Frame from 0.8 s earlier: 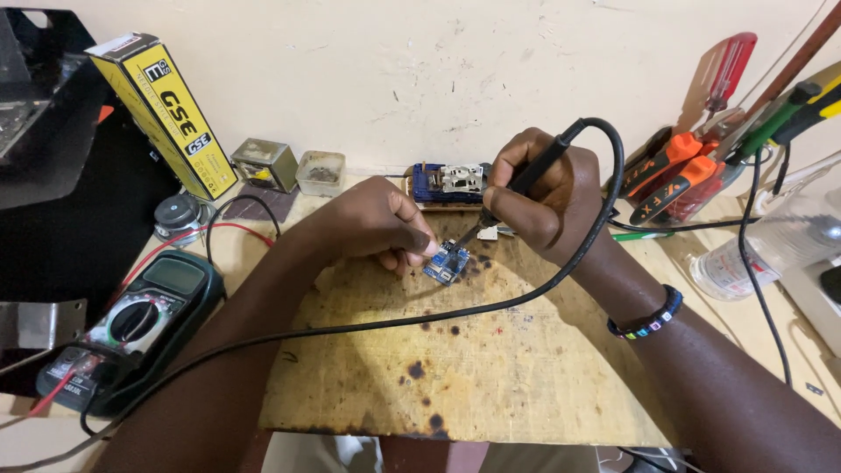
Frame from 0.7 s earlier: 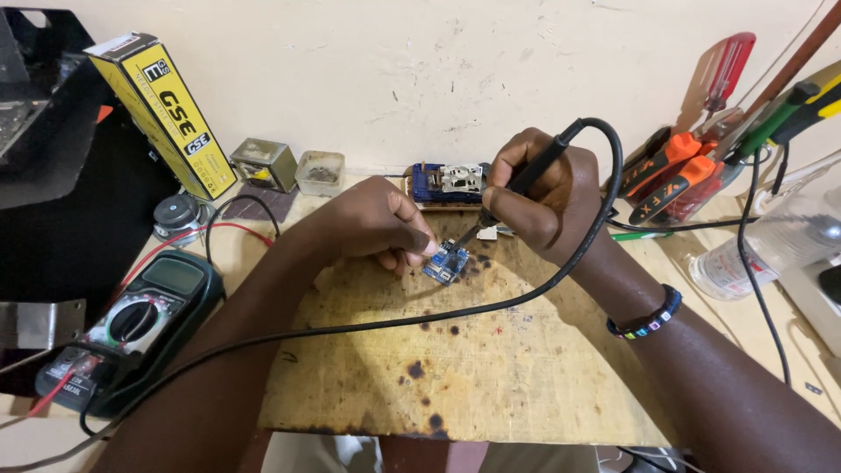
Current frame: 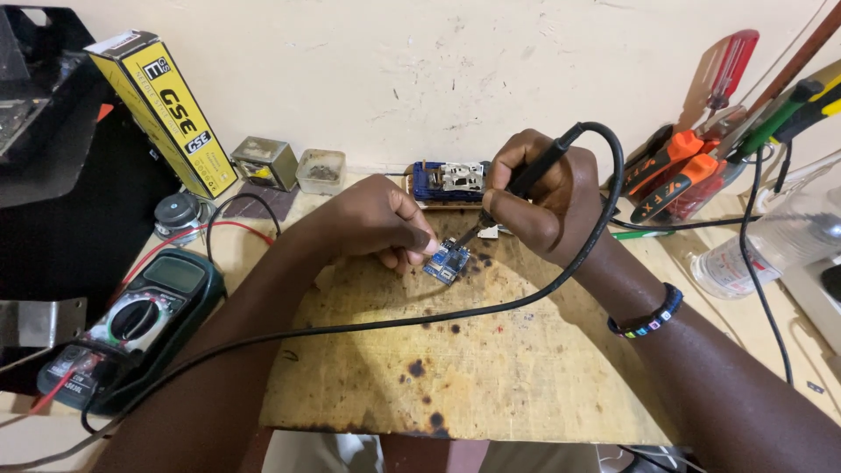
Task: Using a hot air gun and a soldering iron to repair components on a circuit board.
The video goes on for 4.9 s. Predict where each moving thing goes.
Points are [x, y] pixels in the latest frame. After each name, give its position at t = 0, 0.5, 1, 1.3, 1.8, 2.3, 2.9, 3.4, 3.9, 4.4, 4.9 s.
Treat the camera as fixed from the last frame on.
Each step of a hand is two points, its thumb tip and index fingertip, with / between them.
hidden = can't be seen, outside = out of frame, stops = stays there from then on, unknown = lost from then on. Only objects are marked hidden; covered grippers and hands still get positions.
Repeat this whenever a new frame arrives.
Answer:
right hand: [483, 194]/[493, 189] [491, 183]/[500, 181] [486, 187]/[495, 184] [486, 188]/[494, 185] [487, 186]/[497, 182] [486, 189]/[493, 185] [497, 178]/[506, 173] [485, 190]/[495, 188] [487, 187]/[498, 183] [485, 189]/[495, 185] [490, 182]/[502, 178]

